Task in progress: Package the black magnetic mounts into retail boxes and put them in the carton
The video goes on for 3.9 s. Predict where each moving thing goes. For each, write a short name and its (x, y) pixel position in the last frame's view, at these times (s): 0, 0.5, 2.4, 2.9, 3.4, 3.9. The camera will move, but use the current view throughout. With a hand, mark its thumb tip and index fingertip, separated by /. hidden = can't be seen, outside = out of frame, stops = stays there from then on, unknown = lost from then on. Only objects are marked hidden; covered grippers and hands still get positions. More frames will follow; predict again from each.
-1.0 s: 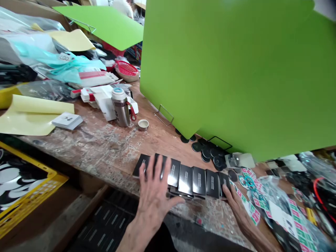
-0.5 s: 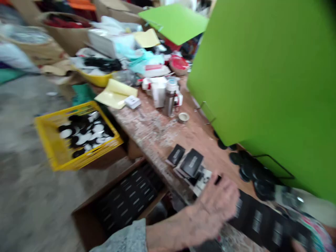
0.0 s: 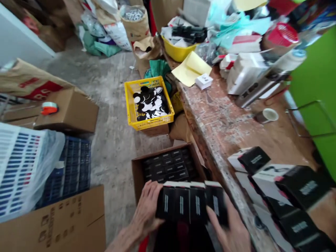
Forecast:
row of black retail boxes: (191, 203) (167, 173) (179, 163) (177, 164) stops
single black retail box: hidden hidden (153, 188) (171, 169) (188, 153) (189, 153)
left hand: (160, 211)/(164, 184) (159, 186)/(154, 175) (194, 173)/(192, 170) (194, 171)/(190, 163) (195, 174)/(191, 162) (196, 176)/(189, 162)
right hand: (211, 209)/(221, 188) (175, 168)/(178, 161) (189, 160)/(188, 156) (152, 188)/(146, 189) (184, 156)/(181, 150) (186, 154)/(182, 148)

